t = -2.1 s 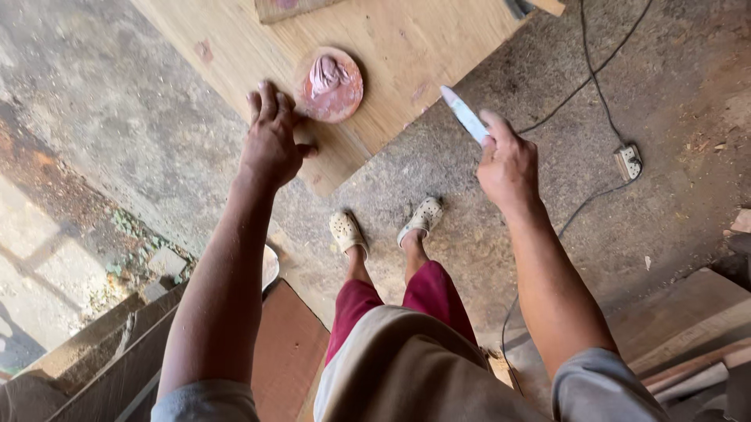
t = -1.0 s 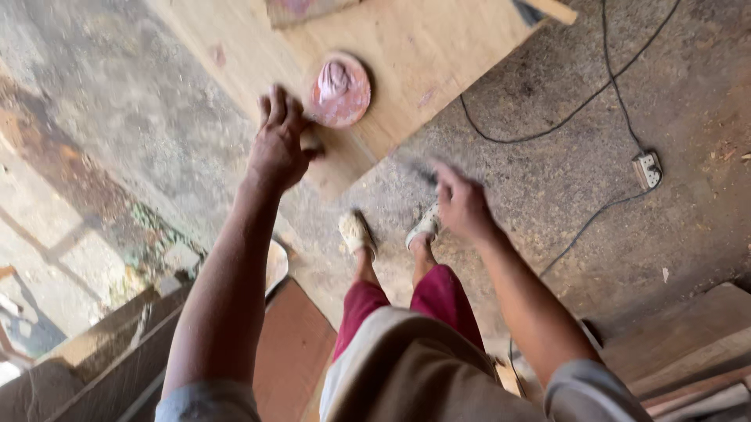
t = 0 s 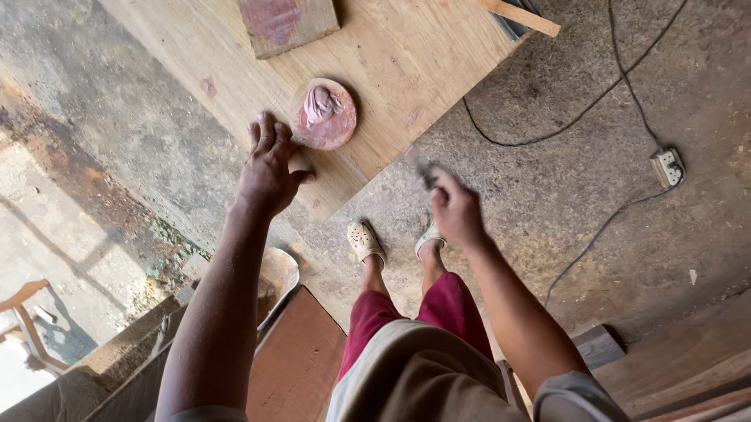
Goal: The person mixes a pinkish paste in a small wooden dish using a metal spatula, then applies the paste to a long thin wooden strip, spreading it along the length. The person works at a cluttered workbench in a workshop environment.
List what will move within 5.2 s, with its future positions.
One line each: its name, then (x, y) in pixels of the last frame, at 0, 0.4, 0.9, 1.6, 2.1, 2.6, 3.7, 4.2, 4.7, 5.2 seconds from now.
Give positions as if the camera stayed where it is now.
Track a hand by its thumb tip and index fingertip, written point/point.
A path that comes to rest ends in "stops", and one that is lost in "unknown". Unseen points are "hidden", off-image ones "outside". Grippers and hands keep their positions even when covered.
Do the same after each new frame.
small round wooden dish with a handle and pink paste: (324, 115) (324, 115) (324, 115) (324, 115) (335, 134) (570, 122) outside outside hidden hidden
metal spatula with a dark handle: (424, 171) (454, 147) (359, 135) (376, 161) (513, 238) outside outside hidden hidden hidden
left hand: (312, 178)/(282, 122) (311, 182)/(282, 128) (289, 177)/(281, 137) (295, 159)/(286, 126) (318, 173)/(322, 159) (538, 187)/(512, 173) outside outside unknown
right hand: (435, 178)/(433, 160) (464, 184)/(467, 146) (385, 168)/(368, 129) (382, 191)/(383, 151) (526, 289)/(535, 252) outside outside unknown

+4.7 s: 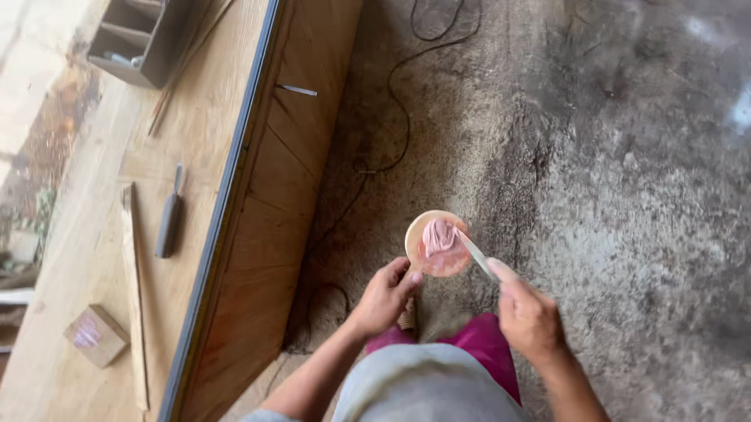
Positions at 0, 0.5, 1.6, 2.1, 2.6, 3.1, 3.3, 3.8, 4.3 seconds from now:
small round wooden dish with a handle and pink paste: (439, 244) (468, 92) outside (458, 145) (462, 345) outside outside outside outside
metal spatula with a dark handle: (476, 253) (511, 85) outside (473, 99) (472, 327) outside outside outside outside
left hand: (417, 275)/(419, 274) (470, 110)/(466, 117) outside (503, 130)/(494, 141) (506, 334)/(503, 327) outside outside outside outside
right hand: (500, 284)/(490, 258) (547, 91)/(530, 72) outside (473, 66)/(459, 86) (454, 300)/(460, 330) outside outside outside outside

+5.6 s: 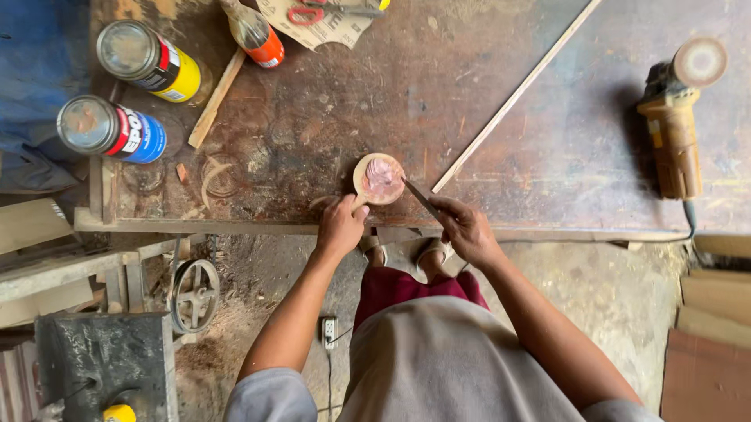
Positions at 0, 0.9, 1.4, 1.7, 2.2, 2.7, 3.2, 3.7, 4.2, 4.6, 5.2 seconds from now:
metal spatula with a dark handle: (422, 199) (445, 180) (551, 196) (537, 205) (405, 188) (402, 199) (426, 210) (410, 209) (403, 220) (422, 211) (411, 225)
long thin wooden strip: (519, 94) (519, 94) (531, 75) (502, 66) (431, 98) (426, 99) (437, 108) (446, 115) (453, 108) (454, 110) (459, 106)
left hand: (364, 205)/(357, 198) (369, 194)/(365, 183) (438, 180)/(436, 173) (390, 160)/(388, 161) (326, 183)/(328, 183) (319, 194)/(325, 188) (333, 211)/(341, 204) (348, 222)/(357, 212) (357, 220)/(363, 209) (359, 219)/(365, 208) (365, 220)/(372, 209)
right hand: (440, 215)/(432, 202) (457, 206)/(455, 184) (567, 224)/(562, 206) (553, 224)/(546, 209) (424, 206)/(415, 192) (414, 207)/(403, 194) (441, 221)/(433, 208) (427, 231)/(428, 208) (434, 236)/(423, 213) (443, 235)/(431, 216) (435, 245)/(427, 219)

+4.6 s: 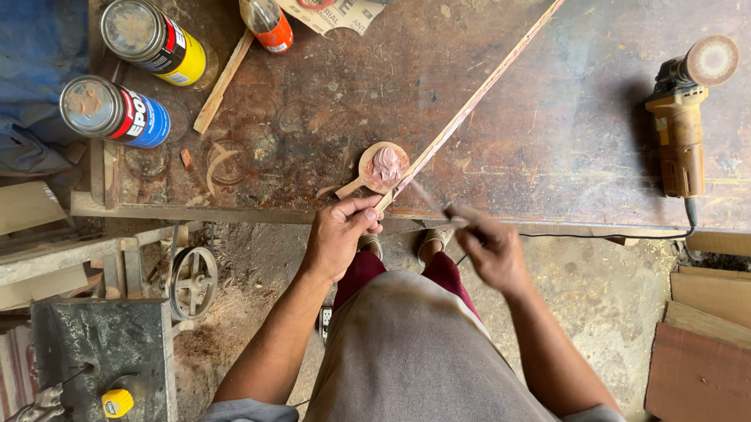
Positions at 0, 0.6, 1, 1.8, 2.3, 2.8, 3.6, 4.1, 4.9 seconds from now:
metal spatula with a dark handle: (437, 205) (426, 219) (427, 228) (453, 204) (466, 192) (453, 210) (446, 214) (441, 207) (446, 179)
long thin wooden strip: (471, 104) (475, 102) (482, 108) (488, 112) (494, 110) (490, 110) (480, 111) (483, 104) (482, 105)
left hand: (374, 213)/(380, 202) (380, 214)/(387, 202) (385, 218)/(392, 205) (385, 223)/(392, 216) (386, 228)/(393, 219) (387, 228)/(393, 218) (384, 220)/(390, 211) (399, 220)/(394, 202) (369, 228)/(365, 216)
right hand: (457, 230)/(445, 211) (450, 240)/(444, 214) (461, 251)/(447, 218) (473, 232)/(471, 203) (477, 216)/(481, 190) (474, 231)/(465, 203) (473, 234)/(459, 212) (465, 235)/(454, 213) (460, 204)/(457, 182)

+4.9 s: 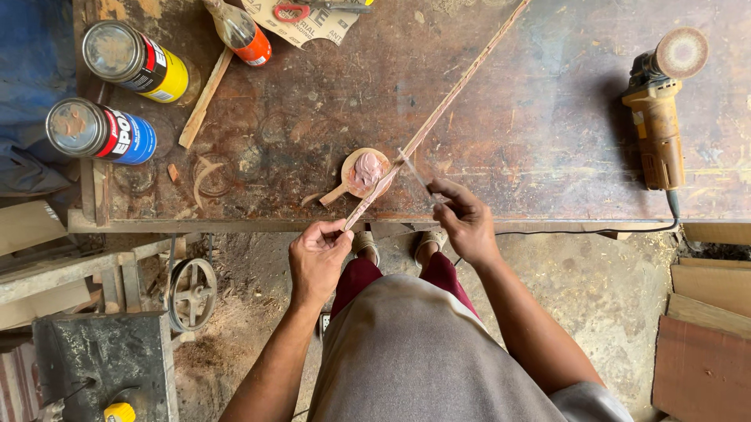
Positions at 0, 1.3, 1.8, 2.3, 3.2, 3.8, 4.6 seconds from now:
metal spatula with a dark handle: (424, 183) (404, 196) (421, 185) (412, 176) (411, 171) (418, 155) (400, 195)
long thin wooden strip: (440, 111) (404, 113) (406, 114) (409, 113) (409, 111) (403, 121) (385, 123)
left hand: (349, 235)/(345, 223) (307, 232)/(302, 220) (309, 234)/(303, 224) (308, 236)/(302, 225) (313, 234)/(307, 223) (306, 248)/(301, 238) (286, 247)/(279, 236)
right hand: (438, 207)/(434, 185) (417, 199)/(406, 189) (441, 199)/(430, 188) (433, 194)/(426, 178) (429, 193)/(415, 177) (434, 177)/(431, 155) (417, 201)/(405, 191)

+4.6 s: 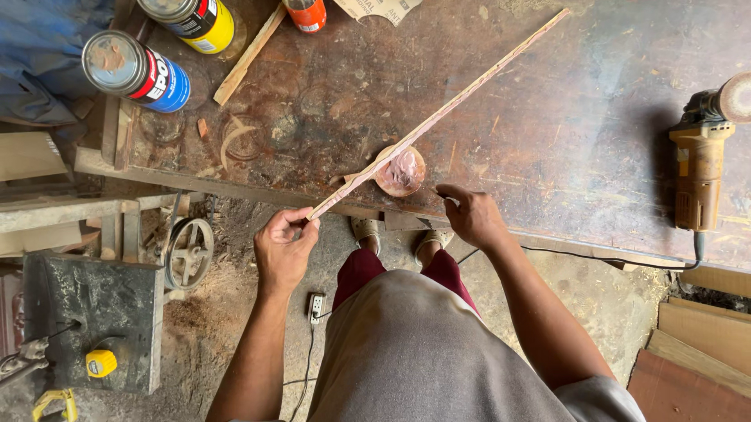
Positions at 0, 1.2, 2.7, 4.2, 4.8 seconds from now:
metal spatula with a dark handle: (434, 191) (459, 147) (478, 144) (453, 112) (469, 108)
long thin wooden strip: (439, 115) (417, 133) (382, 153) (286, 166) (280, 172)
left hand: (315, 224)/(310, 212) (291, 247)/(286, 234) (251, 262)/(246, 248) (120, 247)/(115, 239) (116, 249)/(114, 243)
right hand: (451, 200)/(440, 188) (470, 167)/(473, 146) (495, 162)/(490, 146) (463, 144)/(456, 123) (477, 134)/(478, 107)

